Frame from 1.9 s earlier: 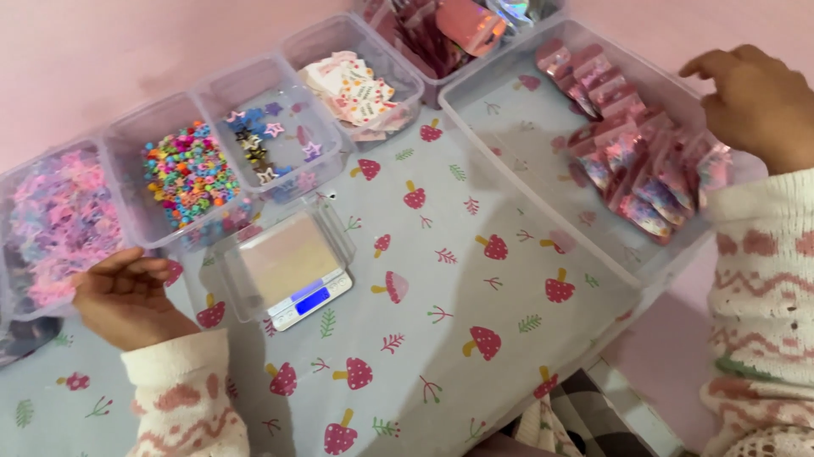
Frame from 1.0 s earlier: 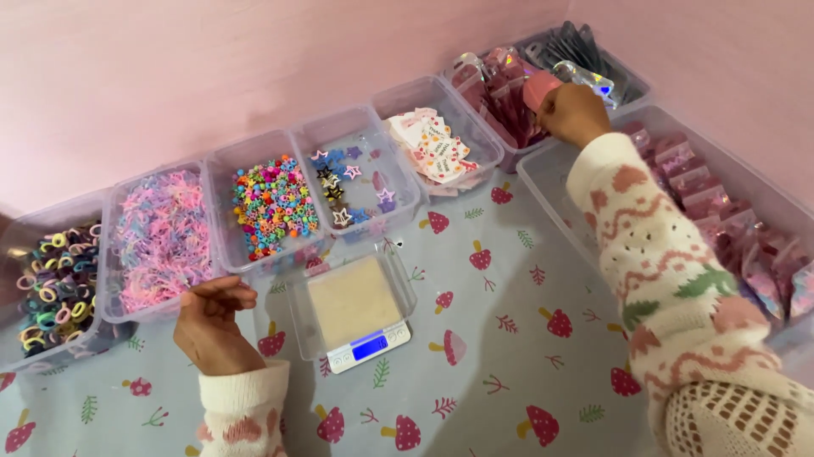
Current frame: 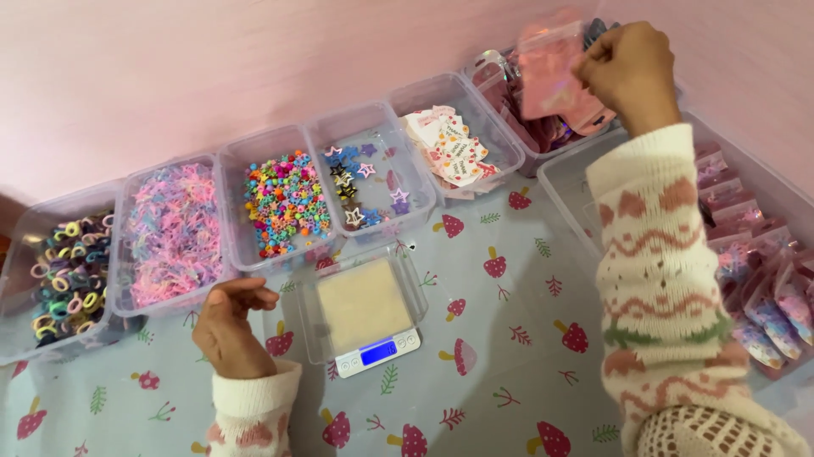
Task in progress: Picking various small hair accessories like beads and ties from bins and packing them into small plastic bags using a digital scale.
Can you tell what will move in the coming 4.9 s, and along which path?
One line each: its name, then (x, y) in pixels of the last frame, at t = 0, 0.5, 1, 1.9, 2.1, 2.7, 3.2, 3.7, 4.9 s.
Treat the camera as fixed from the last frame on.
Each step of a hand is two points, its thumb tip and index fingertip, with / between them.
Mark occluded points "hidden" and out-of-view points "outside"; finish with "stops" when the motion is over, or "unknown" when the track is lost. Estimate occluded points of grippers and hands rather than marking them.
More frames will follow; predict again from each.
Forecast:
pink holographic zip pouch: (553, 69) (378, 218) (356, 259) (338, 271) (296, 258) (285, 260) (285, 259) (288, 273) (266, 247)
floral thank-you card: hidden hidden hidden hidden hidden hidden (353, 148) (281, 239) (273, 274)
left hand: (214, 294)/(262, 284) (328, 223)/(338, 219) (329, 237)/(333, 248) (313, 248)/(364, 231) (257, 233)/(311, 221) (248, 235)/(299, 224) (246, 240)/(295, 210) (253, 234)/(303, 233) (210, 227)/(275, 202)
right hand: (578, 68)/(580, 78) (406, 212)/(408, 216) (352, 239)/(337, 222) (343, 237)/(340, 236) (438, 143)/(436, 136) (469, 140)/(468, 135) (368, 133)/(358, 117) (266, 218)/(261, 227) (333, 227)/(318, 221)

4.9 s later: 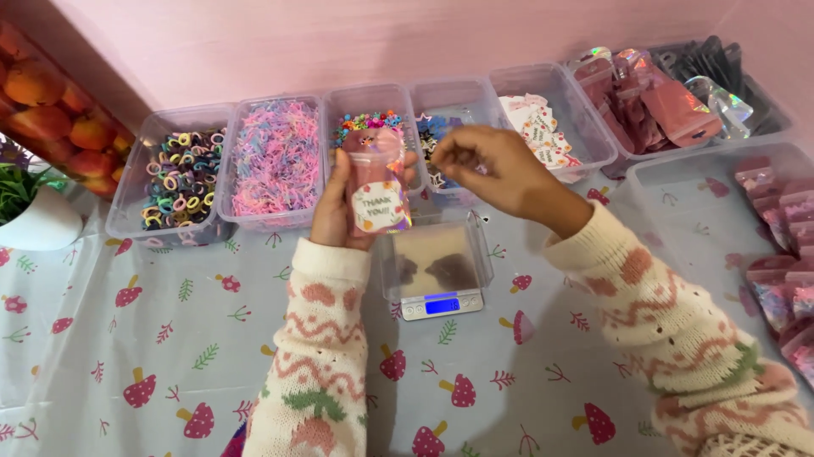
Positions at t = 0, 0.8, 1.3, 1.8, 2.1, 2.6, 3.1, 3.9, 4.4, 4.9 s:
pink holographic zip pouch: (376, 180) (260, 209) (223, 214) (221, 214) (220, 214) (221, 211) (234, 208) (252, 206) stops
floral thank-you card: (378, 206) (273, 228) (242, 230) (238, 230) (237, 229) (238, 227) (249, 225) (264, 225) stops
bunch of pastel rubber bands: hidden hidden hidden hidden (291, 165) (276, 169) (302, 163) (437, 252) (442, 253) (435, 253)
left hand: (339, 149)/(392, 142) (208, 200)/(261, 174) (167, 211)/(214, 178) (159, 210)/(203, 179) (163, 210)/(210, 177) (164, 208)/(210, 174) (178, 204)/(227, 168) (200, 193)/(251, 170) stops
right hand: (447, 172)/(437, 163) (355, 190)/(347, 191) (285, 208)/(264, 177) (288, 199)/(270, 189) (294, 170)/(284, 165) (280, 164)/(271, 153) (311, 158)/(305, 152) (445, 243)/(431, 236) (448, 233)/(430, 235) (443, 242)/(429, 229)

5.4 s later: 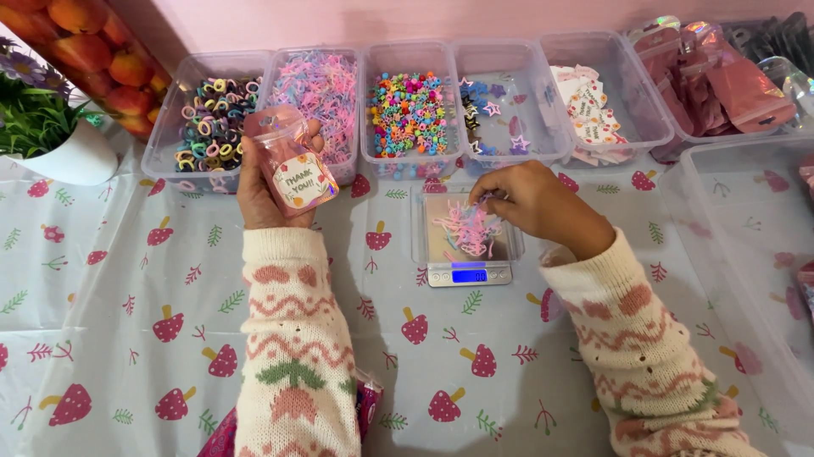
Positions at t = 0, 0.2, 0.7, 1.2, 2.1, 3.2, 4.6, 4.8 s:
pink holographic zip pouch: (291, 160) (291, 158) (291, 160) (291, 159) (289, 159) (271, 158) stops
left hand: (240, 138)/(286, 120) (241, 138)/(286, 120) (242, 136)/(288, 119) (243, 137)/(283, 117) (240, 135)/(279, 115) (219, 144)/(269, 120) stops
right hand: (486, 205)/(474, 202) (486, 203)/(474, 199) (486, 194)/(470, 191) (494, 191)/(479, 184) (492, 204)/(477, 198) (446, 161)/(435, 156) (491, 188)/(468, 194) (499, 196)/(474, 196)

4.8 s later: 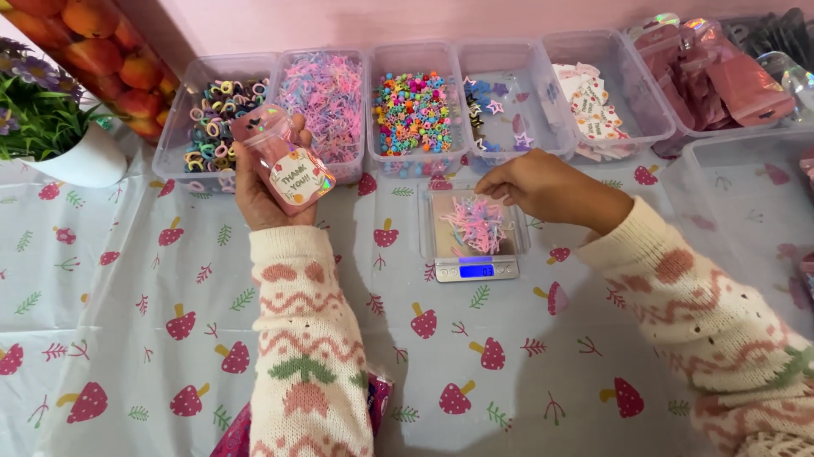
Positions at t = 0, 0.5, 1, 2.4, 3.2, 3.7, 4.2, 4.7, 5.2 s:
pink holographic zip pouch: (284, 159) (410, 164) (452, 195) (456, 186) (425, 173) (411, 172) (421, 173) (460, 191) (456, 194)
floral thank-you card: (295, 178) (398, 190) (440, 210) (448, 203) (412, 198) (402, 195) (410, 198) hidden hidden
bunch of pastel rubber bands: (477, 222) (477, 222) (477, 222) (477, 222) (477, 222) (470, 228) (487, 197) (485, 164) (479, 181)
left hand: (232, 145)/(277, 121) (400, 142)/(432, 131) (463, 164)/(480, 144) (444, 144)/(483, 146) (419, 152)/(448, 145) (404, 145)/(434, 144) (416, 149)/(441, 143) (470, 177)/(486, 160) (471, 175)/(486, 160)
right hand: (505, 192)/(479, 193) (482, 164)/(461, 147) (471, 187)/(467, 197) (483, 176)/(467, 177) (472, 182)/(462, 160) (482, 246)/(461, 214) (486, 202)/(472, 196) (486, 170)/(480, 145) (485, 176)/(469, 181)

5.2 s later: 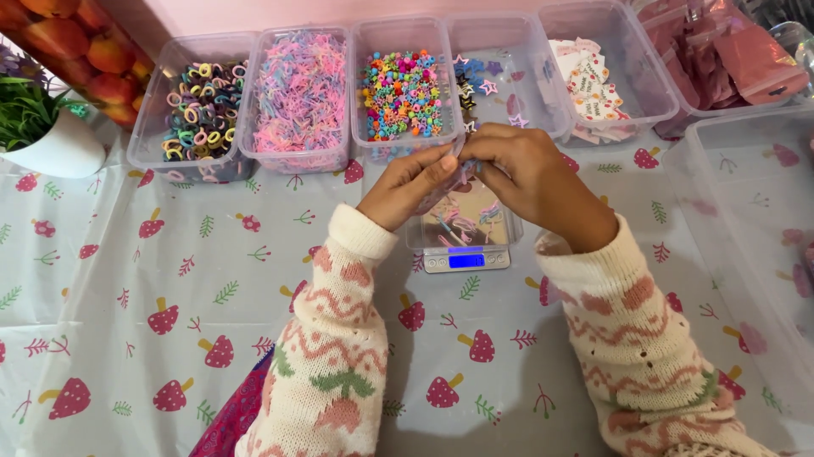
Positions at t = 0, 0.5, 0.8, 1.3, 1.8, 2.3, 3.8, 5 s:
pink holographic zip pouch: (443, 182) (443, 183) (444, 182) (437, 188) (433, 179) (432, 171) (433, 184) (401, 154)
bunch of pastel rubber bands: (466, 168) (459, 175) (454, 178) (440, 190) (436, 185) (434, 179) (430, 192) (395, 176)
left hand: (457, 160)/(475, 144) (455, 160)/(475, 147) (460, 160)/(481, 146) (446, 155)/(473, 147) (442, 152)/(471, 144) (432, 148)/(465, 143) (433, 148)/(462, 159) (372, 123)/(425, 128)
right hand: (472, 162)/(456, 167) (474, 160)/(456, 159) (469, 163)/(459, 161) (467, 188)/(450, 163) (457, 152)/(451, 159) (483, 138)/(471, 134) (488, 174)/(435, 134) (501, 167)/(486, 156)

